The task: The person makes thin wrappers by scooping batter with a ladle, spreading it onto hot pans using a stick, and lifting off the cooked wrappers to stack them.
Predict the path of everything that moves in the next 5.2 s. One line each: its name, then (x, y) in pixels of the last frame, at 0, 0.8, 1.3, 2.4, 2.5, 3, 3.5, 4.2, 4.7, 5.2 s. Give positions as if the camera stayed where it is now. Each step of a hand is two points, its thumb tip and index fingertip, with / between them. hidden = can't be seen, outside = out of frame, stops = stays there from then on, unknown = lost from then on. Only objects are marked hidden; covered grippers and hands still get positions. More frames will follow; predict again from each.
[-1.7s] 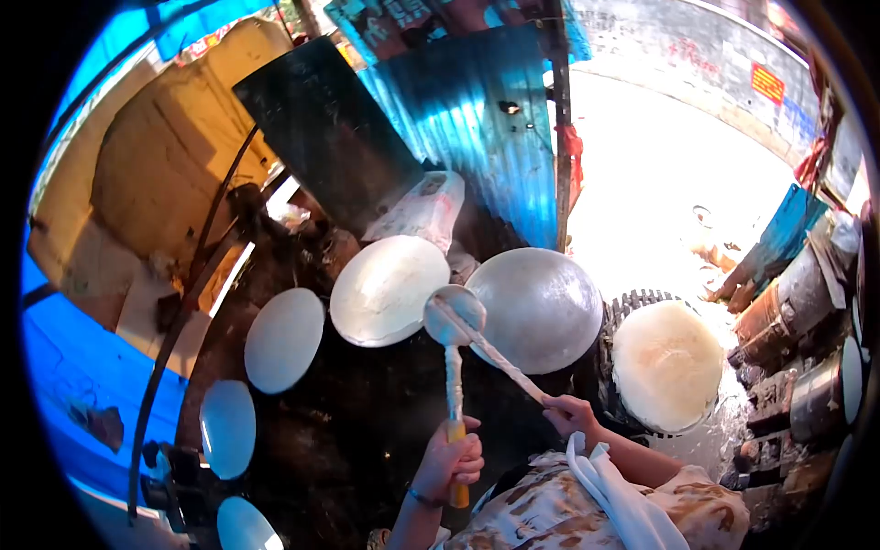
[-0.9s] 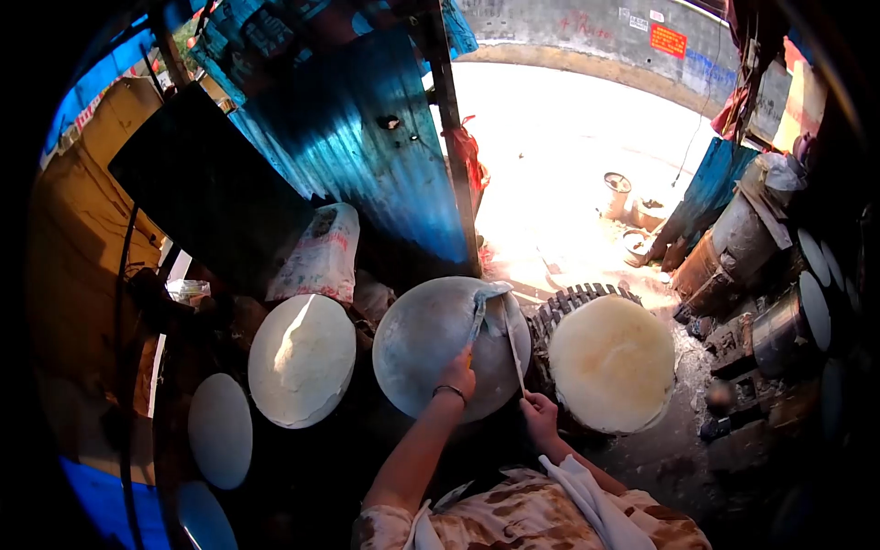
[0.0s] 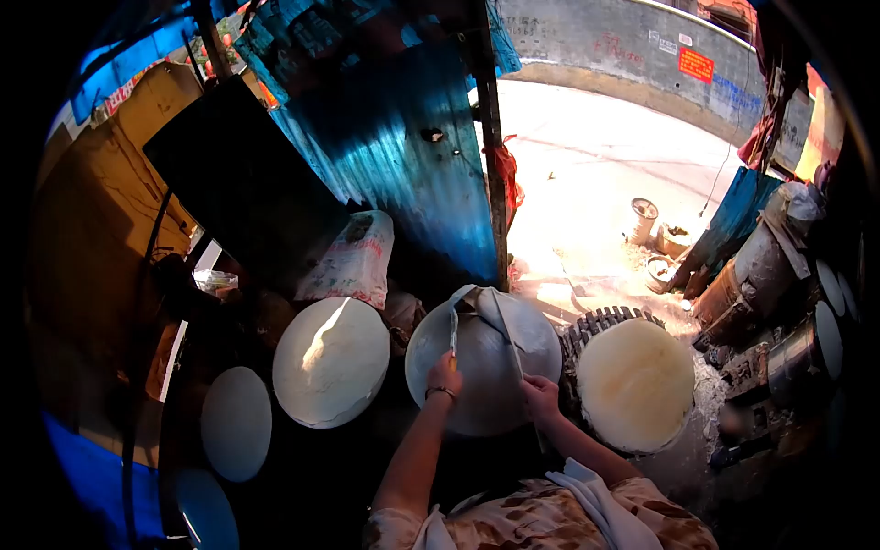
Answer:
metal ladle with yellow handle: (454, 330) (391, 421) (381, 429) (329, 447) (329, 453) (329, 466) (342, 467) (360, 513) outside outside
long flat spreading stick: (516, 357) (515, 325) (478, 366) (474, 363) (492, 379) (494, 381) (485, 330) (484, 407) (507, 437) (528, 429)
left hand: (456, 372)/(451, 353) (435, 483)/(429, 471) (429, 490)/(422, 471) (384, 498)/(368, 474) (375, 501)/(367, 478) (381, 511)/(364, 487) (391, 507)/(375, 484) (398, 546)/(391, 525) outside outside
right hand: (526, 380)/(524, 381) (532, 364)/(531, 360) (521, 383)/(516, 380) (528, 365)/(524, 365) (550, 373)/(543, 373) (551, 366)/(545, 367) (539, 346)/(535, 346) (535, 417)/(527, 414) (511, 465)/(514, 471) (537, 456)/(537, 464)

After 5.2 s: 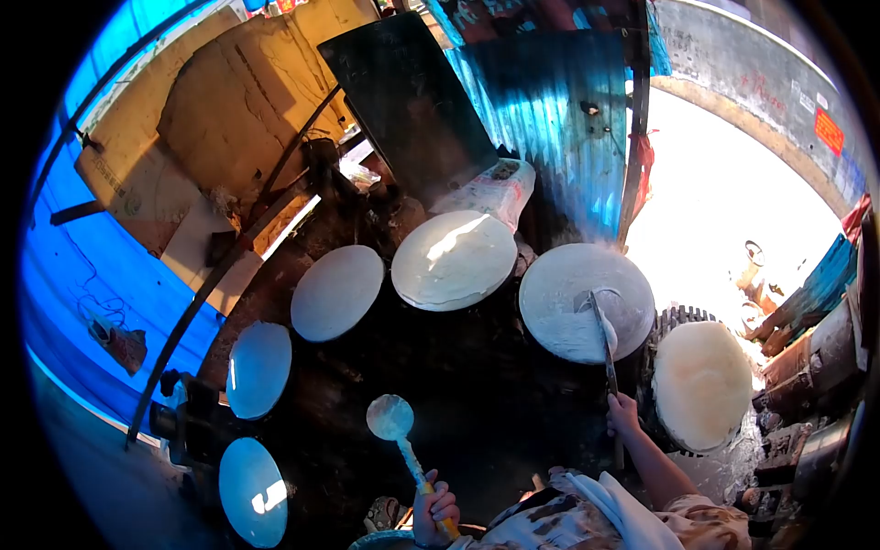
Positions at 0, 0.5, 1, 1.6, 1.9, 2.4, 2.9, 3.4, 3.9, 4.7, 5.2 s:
metal ladle with yellow handle: (410, 461) (436, 423) (468, 395) (486, 394) (486, 394) (529, 342) (574, 341) (561, 327) (519, 297) (324, 350) (341, 328)
long flat spreading stick: (609, 364) (639, 347) (648, 311) (636, 343) (639, 336) (620, 313) (593, 340) (574, 328) (570, 315) (533, 322) (487, 242)
left hand: (433, 490)/(437, 470) (445, 465)/(453, 451) (470, 442)/(482, 422) (485, 437)/(499, 417) (484, 435)/(498, 416) (524, 398)/(532, 378) (599, 363)/(590, 363) (571, 353)/(576, 349) (519, 317)/(527, 309) (333, 377)/(335, 367) (352, 352)/(352, 343)
right hand: (607, 394)/(604, 402) (637, 387)/(633, 380) (647, 334)/(650, 326) (619, 361)/(622, 352) (627, 354)/(628, 345) (631, 342)/(629, 335) (600, 376)/(599, 367) (590, 363)/(582, 358) (607, 347)/(606, 330) (541, 371)/(548, 361) (501, 274)/(498, 252)

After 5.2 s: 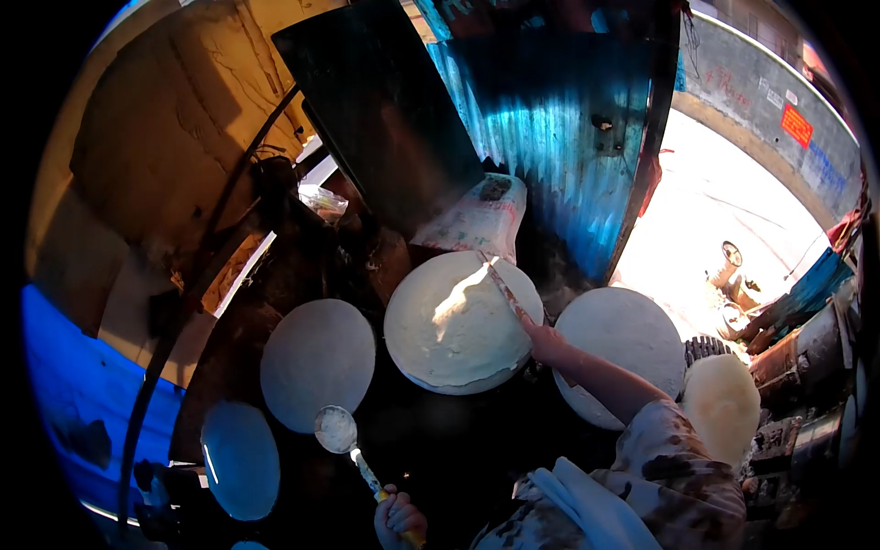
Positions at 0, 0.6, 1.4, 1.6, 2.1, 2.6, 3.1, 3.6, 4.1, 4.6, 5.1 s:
metal ladle with yellow handle: (363, 467) (319, 462) outside outside outside outside hidden hidden hidden outside outside
long flat spreading stick: (512, 302) (518, 372) (232, 525) (215, 533) (180, 506) (192, 309) (536, 235) (784, 417) (739, 460) (718, 378) outside
thin round cooked wrapper: (241, 459) (241, 459) (241, 459) (241, 459) (236, 461) (268, 388) (570, 382) (720, 386) (717, 412) (717, 412) hidden
left hand: (387, 497)/(386, 489) (333, 486)/(329, 475) outside outside outside outside unknown
right hand: (533, 343)/(525, 314) (533, 399)/(520, 370) (285, 531)/(287, 528) (250, 528)/(251, 521) (218, 494)/(220, 490) (251, 393)/(260, 392) (602, 339)/(609, 342) (761, 422)/(757, 423) (719, 469)/(715, 473) (703, 393)/(698, 406) outside

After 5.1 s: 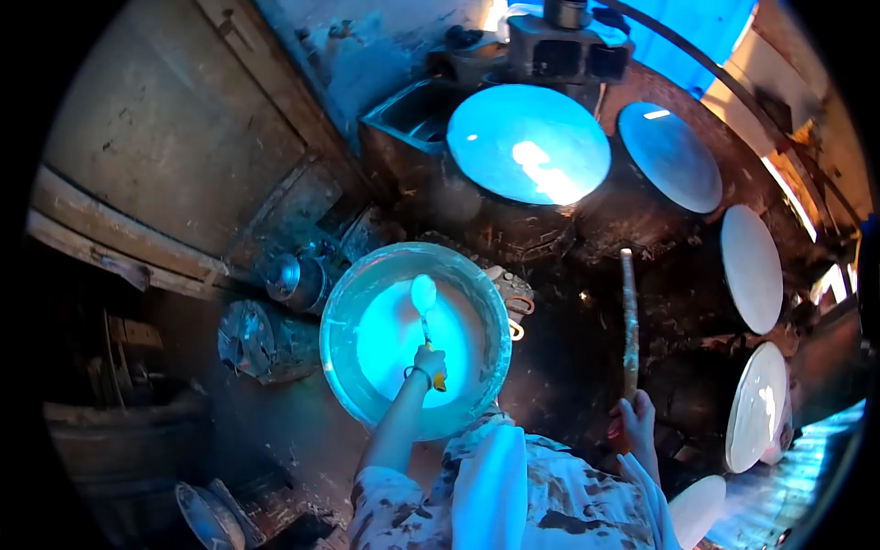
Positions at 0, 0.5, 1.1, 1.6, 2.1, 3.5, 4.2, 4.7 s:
metal ladle with yellow handle: (428, 333) (459, 392) (441, 396) (373, 387) (427, 329) (708, 149) (686, 126) (655, 122)
long flat spreading stick: (630, 344) (543, 319) (509, 348) (428, 308) (500, 291) (720, 225) (700, 179) (704, 174)
left hand: (442, 353)/(439, 355) (482, 400)/(490, 404) (469, 433)/(472, 422) (390, 423)/(396, 406) (433, 381)/(441, 364) (692, 165)/(696, 156) (674, 145)/(676, 135) (656, 145)/(649, 130)
right hand: (624, 400)/(624, 397) (507, 335)/(507, 333) (581, 369)/(565, 363) (533, 361)/(516, 339) (564, 331)/(551, 314) (719, 216)/(716, 213) (700, 183)/(697, 185) (698, 171)/(695, 175)

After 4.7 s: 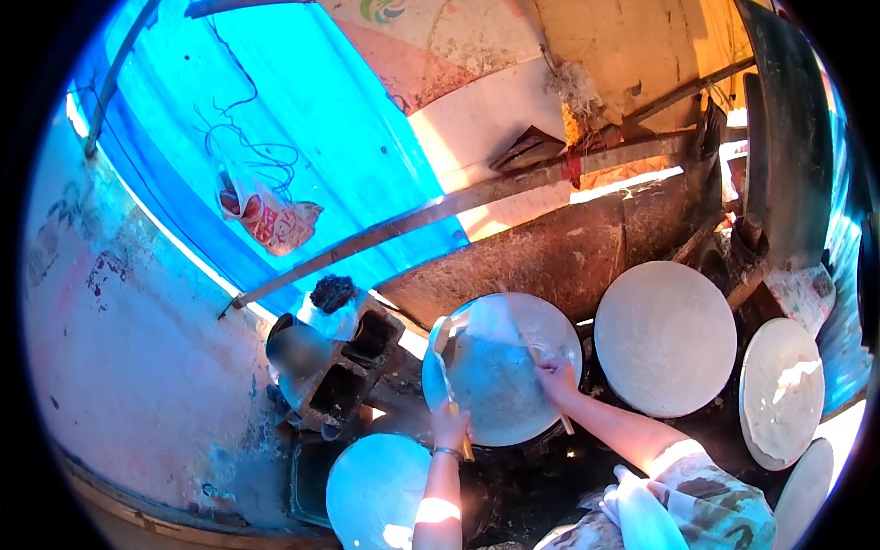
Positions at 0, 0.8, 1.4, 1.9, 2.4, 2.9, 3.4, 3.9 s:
metal ladle with yellow handle: (448, 385) (448, 452) (372, 493) (392, 491) (382, 490) (405, 499) outside outside
long flat spreading stick: (536, 360) (498, 363) (499, 364) (507, 384) (520, 367) (557, 330) (442, 440) (547, 459)
left hand: (469, 413)/(453, 395) (474, 514)/(465, 498) (404, 534)/(417, 522) (406, 528)/(428, 519) (400, 540)/(411, 517) (422, 546)/(431, 533) outside outside
right hand: (528, 373)/(531, 372) (527, 377)/(526, 373) (537, 356)/(536, 351) (566, 363)/(561, 365) (559, 352)/(555, 353) (584, 345)/(579, 345) (491, 469)/(481, 459) (543, 485)/(540, 489)

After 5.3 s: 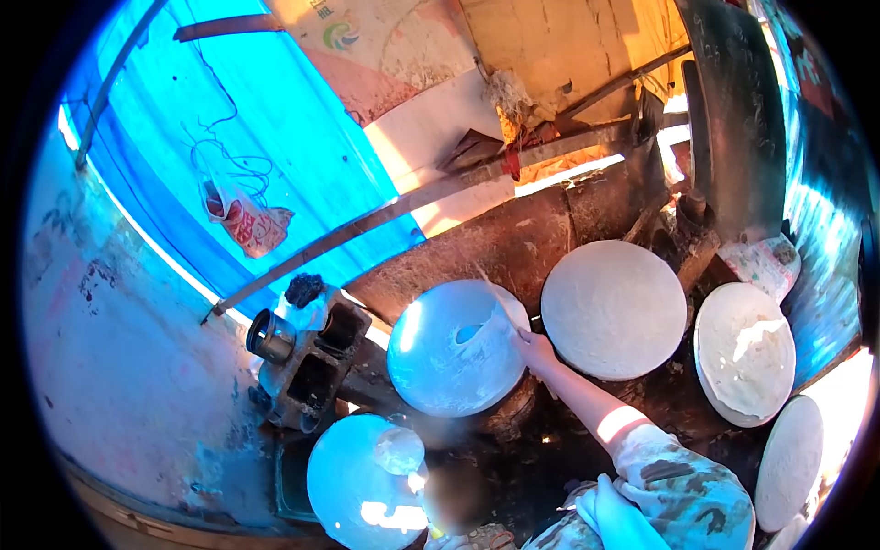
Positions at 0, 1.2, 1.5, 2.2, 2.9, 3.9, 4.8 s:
metal ladle with yellow handle: (419, 491) (452, 383) (455, 397) (460, 390) (382, 455) outside (418, 503)
long flat spreading stick: (506, 313) (535, 406) (484, 397) (488, 396) (452, 411) (447, 354) (513, 404)
left hand: (443, 504)/(452, 497) (478, 399)/(469, 396) (479, 411)/(480, 416) (486, 406)/(484, 404) (380, 493)/(408, 474) outside (425, 533)/(431, 540)
right hand: (519, 345)/(519, 334) (532, 409)/(525, 400) (497, 412)/(488, 410) (503, 406)/(494, 400) (499, 419)/(487, 408) (475, 363)/(468, 360) (542, 436)/(542, 424)

